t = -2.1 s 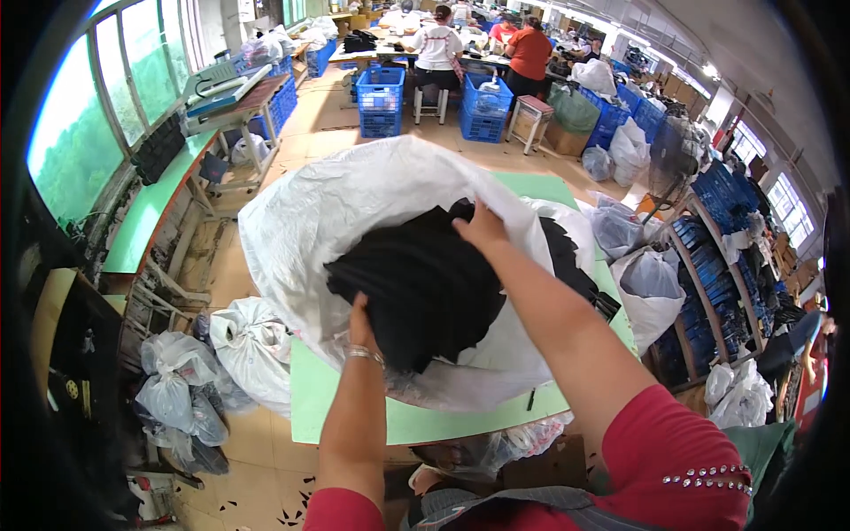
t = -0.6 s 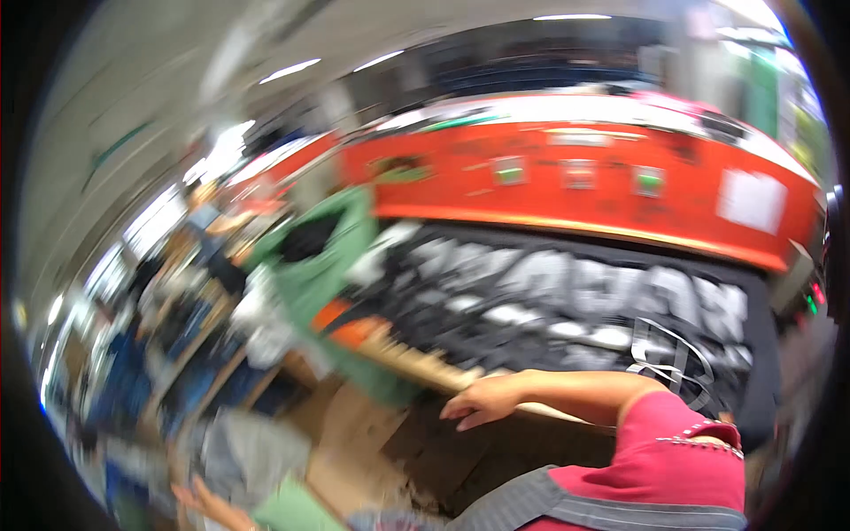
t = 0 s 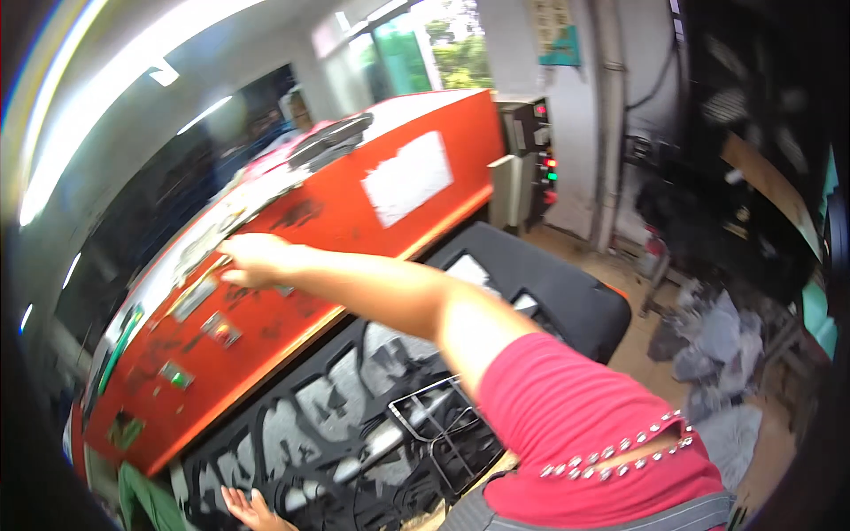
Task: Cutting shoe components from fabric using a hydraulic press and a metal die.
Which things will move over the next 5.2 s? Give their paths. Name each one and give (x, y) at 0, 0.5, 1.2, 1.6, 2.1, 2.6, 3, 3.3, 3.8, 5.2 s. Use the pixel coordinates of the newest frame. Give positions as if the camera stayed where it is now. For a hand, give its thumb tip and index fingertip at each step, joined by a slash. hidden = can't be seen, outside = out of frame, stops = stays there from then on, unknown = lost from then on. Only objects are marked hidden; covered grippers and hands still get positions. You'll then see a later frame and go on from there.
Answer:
orange-handled scissors: hidden hidden (446, 272) (547, 322) (534, 315) (454, 288) (278, 159) hidden hidden hidden
layered black fabric sheet: (372, 392) (372, 392) (372, 392) (372, 392) (409, 355) (373, 401) (367, 422) (367, 422) (352, 428) (360, 410)
left hand: (253, 489)/(225, 485) (282, 452)/(266, 438) (414, 352)/(412, 341) (489, 337)/(473, 329) (480, 334)/(471, 329) (474, 379)/(471, 351) (437, 447)/(421, 424) (364, 498)/(348, 487) (261, 454)/(260, 457) (286, 476)/(292, 492)
right hand: (226, 279)/(225, 250) (240, 206)/(249, 188) (464, 295)/(472, 287) (540, 320)/(563, 346) (529, 299)/(546, 338) (480, 314)/(484, 299) (281, 141)/(294, 139) (301, 283)/(305, 277) (417, 297)/(430, 306) (461, 344)/(478, 347)

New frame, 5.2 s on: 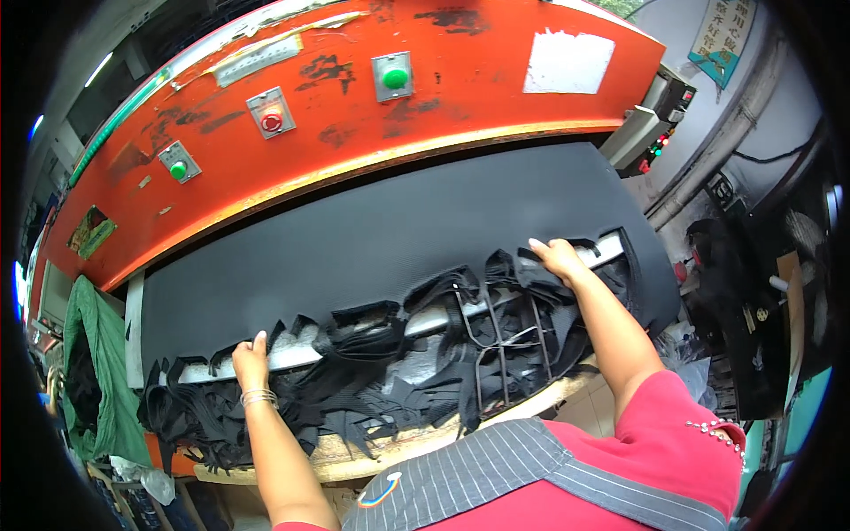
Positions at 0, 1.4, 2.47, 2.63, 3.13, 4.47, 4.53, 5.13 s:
metal cutting die: (502, 345) (498, 357) (342, 234) (348, 230) (348, 230) (343, 266) (336, 266) (143, 339)
layered black fabric sheet: (392, 272) (352, 324) (363, 282) (363, 282) (395, 261) (312, 299) stops
left hand: (260, 332)/(260, 354) (370, 467)/(358, 455) (196, 364)/(192, 351) (199, 344)/(192, 336) (202, 319)/(192, 307) (182, 396)/(182, 379) (164, 381)/(160, 367) (168, 376)/(155, 364)
right hand: (529, 242)/(538, 254) (516, 399)/(518, 396) (350, 240)/(362, 231) (490, 180)/(502, 187) (568, 190)/(568, 190) (394, 325)/(401, 268) (390, 325)/(400, 276) (185, 365)/(195, 338)

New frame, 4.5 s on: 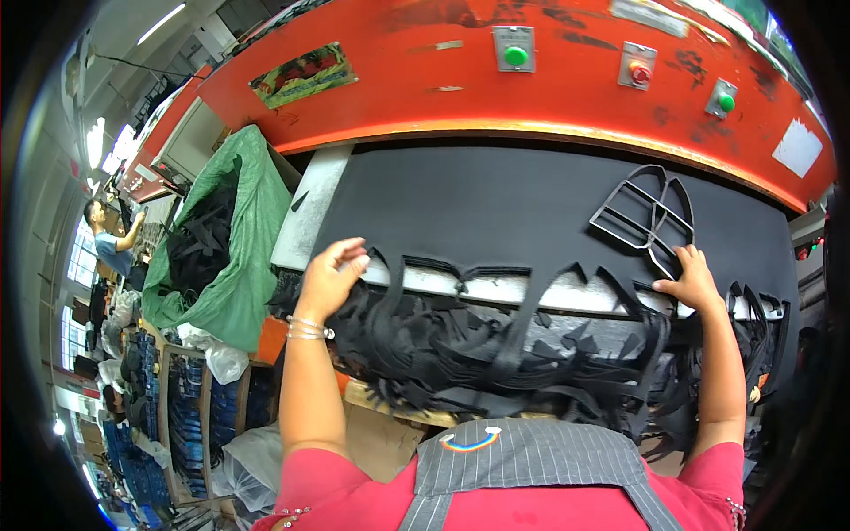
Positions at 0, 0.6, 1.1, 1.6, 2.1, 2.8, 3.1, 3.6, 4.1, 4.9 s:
metal cutting die: (651, 219) (350, 204) (337, 202) (345, 199) (297, 214) (297, 214) (297, 214) (297, 214) (297, 214) (359, 166)
sliding press table with white cutting board: (538, 289) (538, 289) (538, 289) (501, 281) (469, 270) (469, 270) (480, 275) (480, 258) (411, 214) (411, 214)
left hand: (369, 264)/(363, 245) (341, 259)/(325, 240) (344, 256)/(326, 233) (339, 254)/(323, 235) (449, 218)/(448, 202) (453, 248)/(442, 259) (415, 317)/(405, 323) (415, 318)/(407, 323) (343, 220)/(340, 216) (358, 223)/(353, 219)
right hand: (659, 289)/(676, 251) (398, 253)/(425, 228) (404, 248)/(414, 207) (405, 252)/(411, 210) (684, 167)/(710, 143) (721, 251)/(741, 212) (630, 325)/(641, 310) (639, 352)/(653, 350) (495, 209)/(504, 181) (385, 190)/(373, 168)

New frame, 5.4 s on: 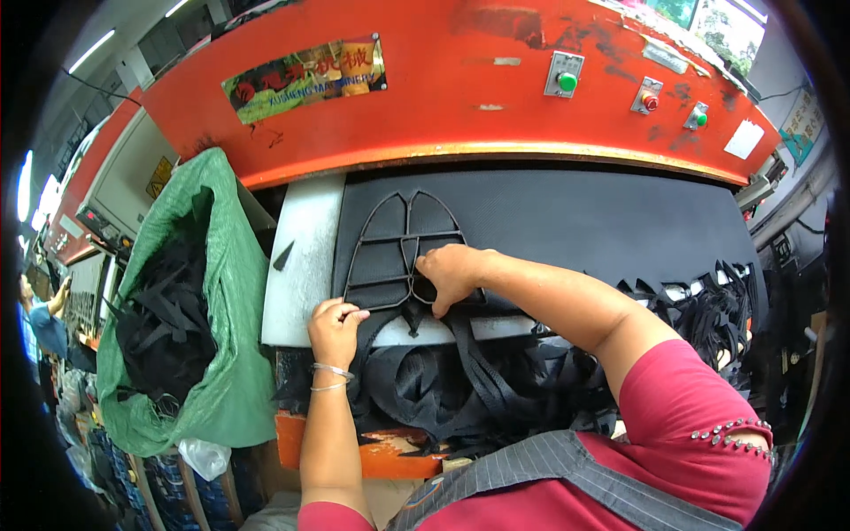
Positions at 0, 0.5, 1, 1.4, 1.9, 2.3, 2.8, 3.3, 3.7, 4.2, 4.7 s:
metal cutting die: (408, 255) (410, 253) (422, 250) (604, 267) (538, 229) (522, 239) (524, 235) (524, 236) (525, 241) (518, 280) (518, 280)
sliding press table with white cutting board: (511, 323) (511, 323) (511, 323) (511, 323) (511, 323) (511, 323) (511, 323) (511, 323) (554, 318) (631, 329) (631, 329)
left hand: (362, 311)/(353, 307) (355, 306)/(346, 302) (393, 296)/(369, 265) (390, 291)/(362, 259) (495, 285)/(473, 255) (496, 292)/(475, 263) (496, 289)/(476, 259) (497, 292)/(477, 262) (488, 291)/(469, 260) (516, 276)/(505, 250) (631, 216)/(609, 239)
right hand: (444, 310)/(431, 269) (383, 244)/(364, 221) (370, 213)/(365, 200) (610, 188)/(617, 169) (580, 224)/(580, 243) (567, 226)/(567, 248) (547, 306)/(554, 256) (545, 306)/(564, 274) (538, 303)/(555, 266) (663, 356)/(663, 324) (753, 179)/(763, 173)

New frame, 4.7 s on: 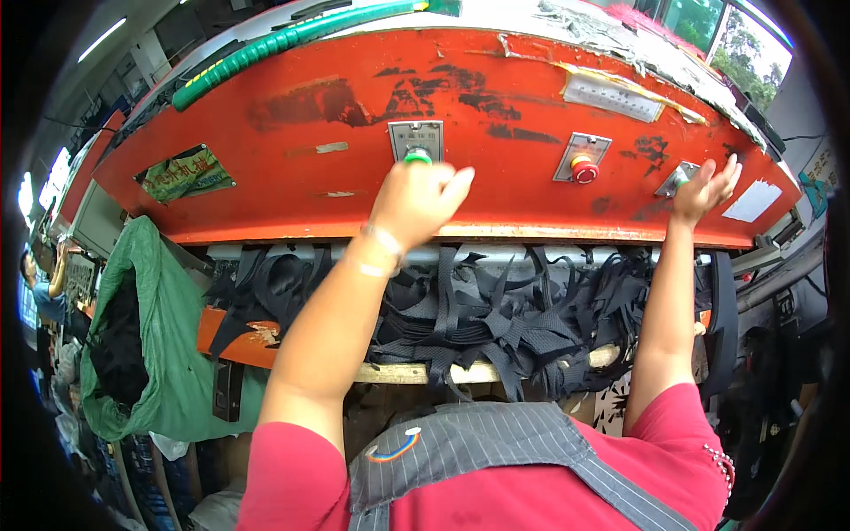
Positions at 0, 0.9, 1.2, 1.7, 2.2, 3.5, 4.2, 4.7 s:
metal cutting die: (393, 241) (393, 241) (393, 241) (387, 274) (378, 281) (488, 275) (491, 280) (484, 315)
sliding press table with white cutting board: (465, 305) (459, 300) (411, 405) (411, 405) (411, 405) (411, 405) (472, 379) (508, 451)
left hand: (466, 185)/(445, 207) (423, 352)/(412, 360) (406, 400)/(403, 396) (365, 347)/(356, 342) (368, 349)/(361, 317) (433, 339)/(419, 303) (432, 332)/(420, 300) (419, 341)/(403, 310)
right hand: (706, 168)/(727, 165) (509, 374)/(521, 350) (525, 430)/(520, 392) (336, 269)/(317, 271) (356, 241)/(345, 237) (531, 315)/(552, 275) (531, 336)/(552, 283) (552, 350)/(589, 305)

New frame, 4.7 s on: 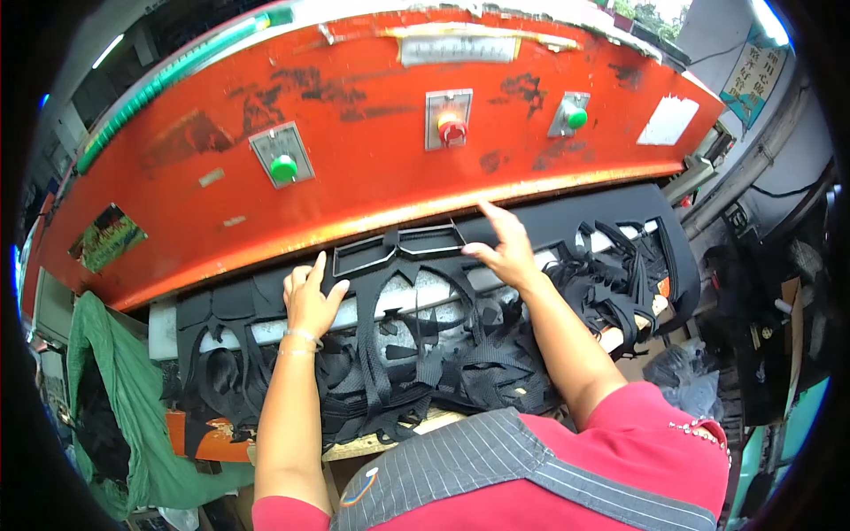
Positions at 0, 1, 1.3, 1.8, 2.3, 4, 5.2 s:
metal cutting die: (396, 246) (396, 246) (396, 246) (396, 246) (376, 189) (511, 171) (496, 184)
sliding press table with white cutting board: (422, 303) (466, 381) (471, 418) (422, 282) (422, 282) (422, 282) (442, 295)
left hand: (343, 283)/(325, 258) (364, 411)/(350, 419) (358, 410)/(345, 417) (326, 320)/(324, 318) (345, 250)/(342, 243) (463, 209)/(458, 189) (490, 239)/(454, 205)
right hand: (466, 252)/(482, 202) (484, 405)/(503, 370) (473, 400)/(498, 366) (463, 306)/(476, 291) (379, 220)/(381, 208) (556, 153)/(555, 156) (526, 232)/(534, 205)

